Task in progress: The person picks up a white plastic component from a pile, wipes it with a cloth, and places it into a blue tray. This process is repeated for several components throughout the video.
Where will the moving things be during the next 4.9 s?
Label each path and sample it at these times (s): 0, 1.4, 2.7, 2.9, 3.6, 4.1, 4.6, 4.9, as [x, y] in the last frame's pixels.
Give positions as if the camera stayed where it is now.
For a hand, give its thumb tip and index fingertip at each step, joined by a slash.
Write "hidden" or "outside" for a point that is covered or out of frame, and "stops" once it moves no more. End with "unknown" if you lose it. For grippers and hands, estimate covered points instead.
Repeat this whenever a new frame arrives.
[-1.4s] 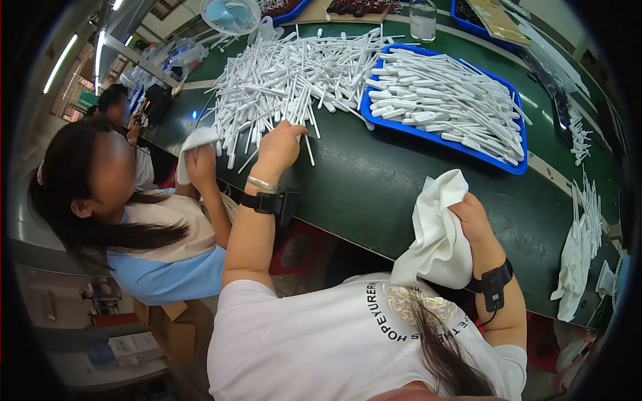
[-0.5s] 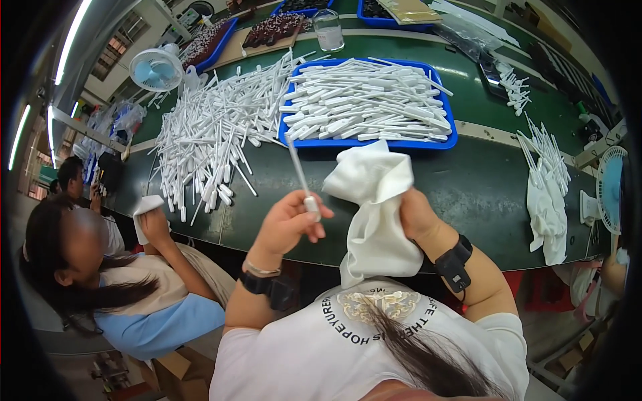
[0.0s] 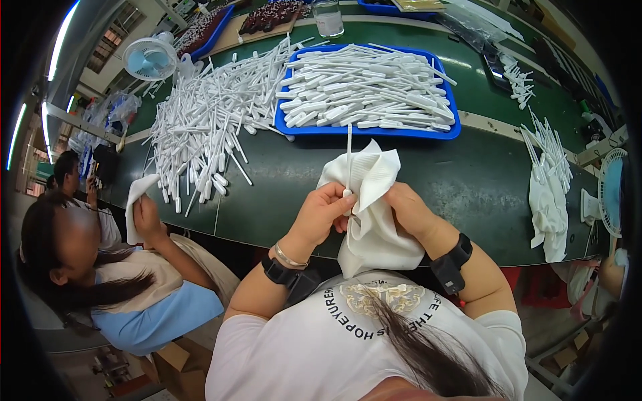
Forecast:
white wiping cloth: [373, 211] [341, 166] [373, 206] [371, 205] [369, 200] [392, 201] stops
white plastic stick component: [349, 163] [540, 149] hidden hidden hidden hidden hidden hidden
white plastic stick component: hidden hidden [255, 153] [295, 163] [370, 169] [367, 211] [358, 226] [353, 201]
left hand: [351, 198]/[353, 201] [548, 165]/[545, 170] [266, 169]/[268, 165] [302, 188]/[310, 185] [365, 209]/[368, 202] [366, 219]/[370, 211] [353, 219]/[367, 224] [335, 215]/[337, 209]
right hand: [379, 186]/[360, 188] [349, 170]/[342, 164] [381, 185]/[369, 178] [380, 188]/[368, 181] [368, 197]/[360, 191] [396, 173]/[389, 160] [403, 167]/[394, 155] [398, 172]/[389, 160]

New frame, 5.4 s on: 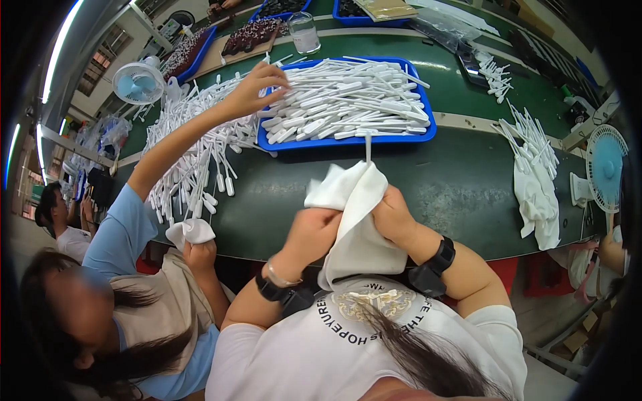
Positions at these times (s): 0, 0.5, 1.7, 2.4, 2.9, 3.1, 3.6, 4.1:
white wiping cloth: [356, 221] [351, 236] [352, 224] [363, 224] [357, 239] [357, 239] [353, 241] [351, 242]
white plastic stick component: [367, 165] [298, 200] [320, 200] [334, 179] [335, 95] [336, 96] hidden hidden
left hand: [346, 211]/[347, 210] [273, 187]/[280, 192] [284, 196]/[294, 198] [309, 170]/[311, 166] [323, 87]/[323, 88] [328, 99]/[326, 99] [201, 176]/[201, 171] [219, 211]/[214, 214]
right hand: [360, 194]/[345, 186] [351, 207]/[337, 206] [360, 189]/[348, 185] [359, 186]/[344, 187] [341, 212]/[335, 222] [342, 215]/[334, 222] [347, 217]/[335, 215] [334, 214]/[325, 220]

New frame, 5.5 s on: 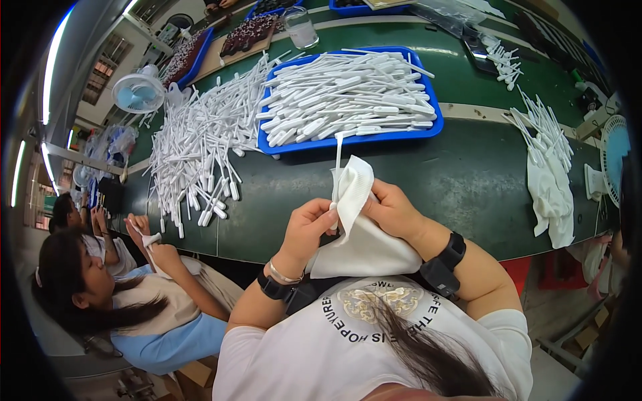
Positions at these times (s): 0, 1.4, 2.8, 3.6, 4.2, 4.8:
white wiping cloth: [359, 226] [390, 212] [361, 246] [363, 242] stops
white plastic stick component: [337, 178] [366, 202] [307, 202] [319, 201] [325, 90] hidden
left hand: [333, 212]/[339, 209] [346, 222]/[349, 215] [311, 203]/[317, 202] [313, 199]/[317, 198] [318, 88]/[321, 83] [221, 182]/[226, 178]
right hand: [355, 202]/[346, 191] [412, 150]/[395, 146] [349, 220]/[337, 218] [355, 203]/[342, 200] [354, 195]/[342, 198] [361, 193]/[355, 195]

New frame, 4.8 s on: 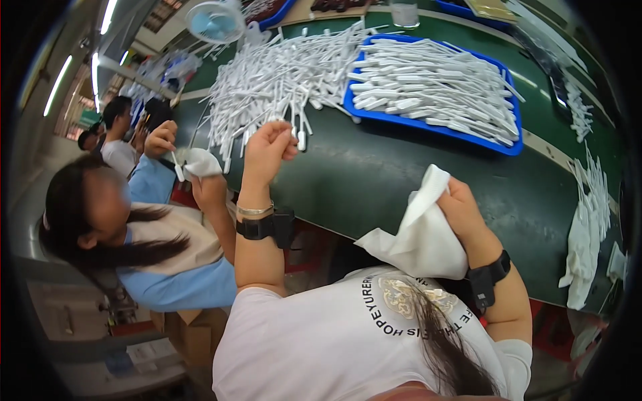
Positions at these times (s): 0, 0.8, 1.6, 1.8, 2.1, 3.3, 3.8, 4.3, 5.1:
white wiping cloth: [421, 233] [423, 228] [421, 215] [425, 218] [441, 214] [417, 225] [413, 227] [415, 230] [415, 222]
white plastic stick component: [293, 122] [314, 160] [443, 163] [453, 169] [453, 170] [454, 173] [412, 174] [406, 185] [383, 175]
left hand: [291, 130]/[296, 127] [318, 173]/[325, 176] [419, 215]/[424, 198] [423, 223]/[430, 203] [409, 226]/[424, 218] [410, 210]/[410, 192] [413, 181]/[416, 178] [408, 187]/[411, 188] [382, 175]/[390, 173]
right hand: [431, 184]/[423, 185] [437, 186]/[427, 182] [424, 198]/[417, 186] [433, 194]/[423, 180] [464, 178]/[455, 165] [421, 204]/[414, 190] [417, 207]/[406, 196] [416, 211]/[406, 200] [424, 202]/[412, 192]

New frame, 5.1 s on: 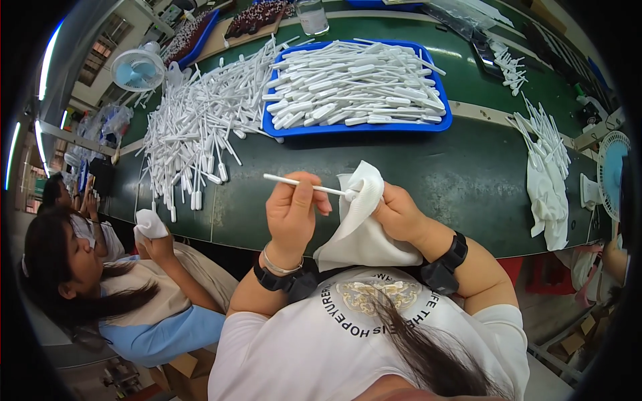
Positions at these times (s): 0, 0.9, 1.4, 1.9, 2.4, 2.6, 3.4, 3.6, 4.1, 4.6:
white wiping cloth: [359, 223] [379, 219] [354, 225] [354, 225] [351, 226] [355, 224] [365, 226] stops
white plastic stick component: [313, 186] [337, 182] [306, 13] [327, 41] [327, 43] [333, 44] hidden hidden hidden hidden
white plastic stick component: hidden hidden hidden hidden hidden hidden hidden hidden [222, 154] [245, 158]
left hand: [312, 187]/[320, 183] [345, 182]/[349, 177] [320, 28]/[315, 28] [319, 39]/[317, 36] [306, 50]/[309, 51] [310, 48]/[314, 50] [383, 122]/[387, 110] [304, 191]/[304, 185] [230, 164]/[222, 170] [252, 180]/[256, 175]
right hand: [363, 201]/[349, 194] [388, 167]/[365, 168] [357, 186]/[347, 188] [355, 186]/[347, 186] [355, 183]/[346, 183] [358, 185]/[351, 185] [360, 183]/[350, 182] [362, 182]/[354, 183] [364, 182]/[357, 183] [370, 181]/[359, 179]

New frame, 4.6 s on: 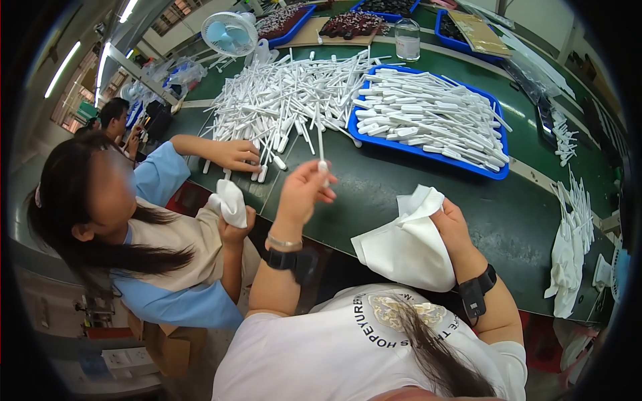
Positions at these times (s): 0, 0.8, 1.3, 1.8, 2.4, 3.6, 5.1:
white wiping cloth: [409, 243] [408, 236] [417, 237] [423, 238] [431, 228] [410, 248] [413, 245]
white plastic stick component: [322, 150] [387, 182] [436, 191] [452, 193] [405, 228] [384, 189] [386, 195]
left hand: [322, 171]/[326, 169] [381, 205]/[385, 210] [417, 229]/[419, 224] [412, 227]/[412, 220] [391, 230]/[394, 234] [380, 183]/[389, 187] [384, 192]/[392, 194]
right hand: [428, 205]/[418, 201] [420, 218]/[412, 212] [421, 212]/[416, 204] [428, 210]/[422, 200] [450, 206]/[444, 196] [417, 220]/[408, 215] [424, 207]/[413, 205]

